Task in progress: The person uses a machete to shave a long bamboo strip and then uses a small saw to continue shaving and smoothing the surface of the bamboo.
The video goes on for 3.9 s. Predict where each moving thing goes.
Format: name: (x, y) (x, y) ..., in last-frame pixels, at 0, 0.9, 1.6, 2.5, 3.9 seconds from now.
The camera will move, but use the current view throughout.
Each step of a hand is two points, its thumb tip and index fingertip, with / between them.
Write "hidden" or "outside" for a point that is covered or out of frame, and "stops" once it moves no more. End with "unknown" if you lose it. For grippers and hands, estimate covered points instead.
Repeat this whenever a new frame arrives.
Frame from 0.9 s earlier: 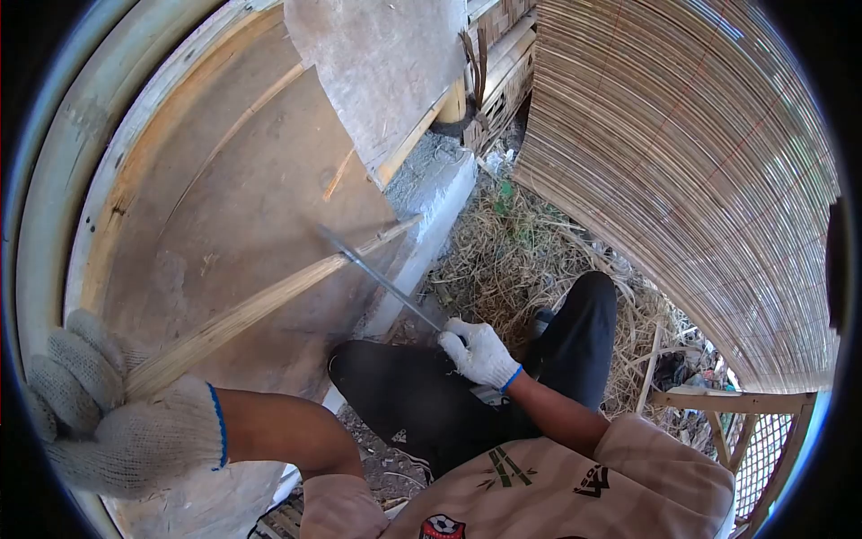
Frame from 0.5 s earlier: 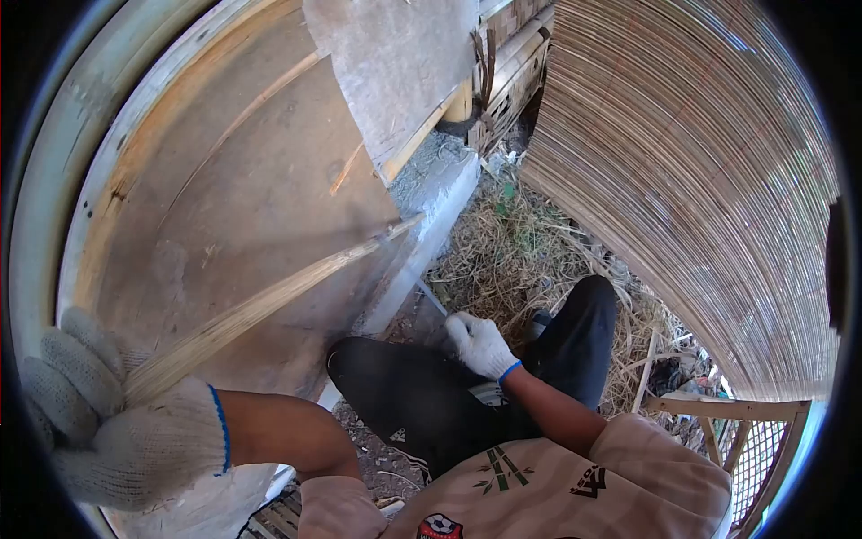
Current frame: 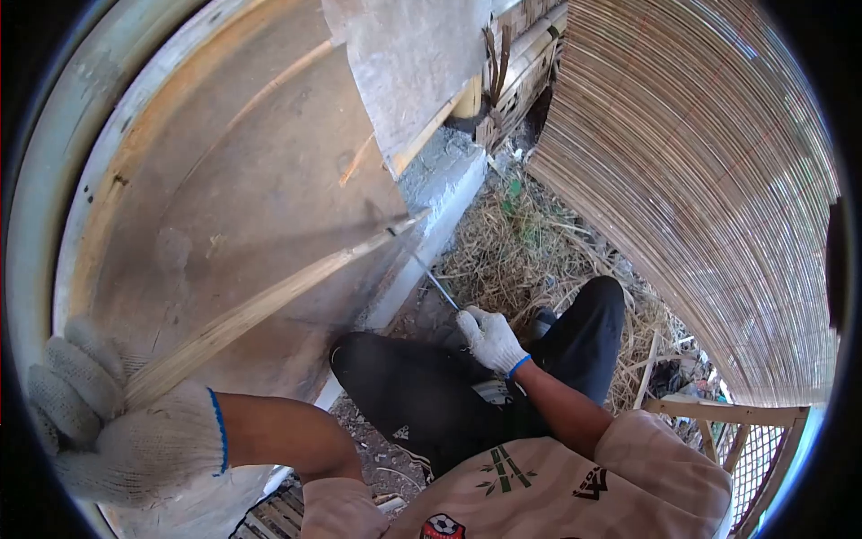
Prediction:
long pale bamboo strip: (275, 298) (276, 285) (299, 279) (352, 323) (342, 308)
steel machete: (431, 276) (438, 259) (442, 272) (399, 302) (435, 270)
right hand: (459, 311)/(462, 319) (466, 303)/(470, 311) (467, 307)/(469, 319) (455, 350)/(457, 356) (460, 302)/(460, 312)

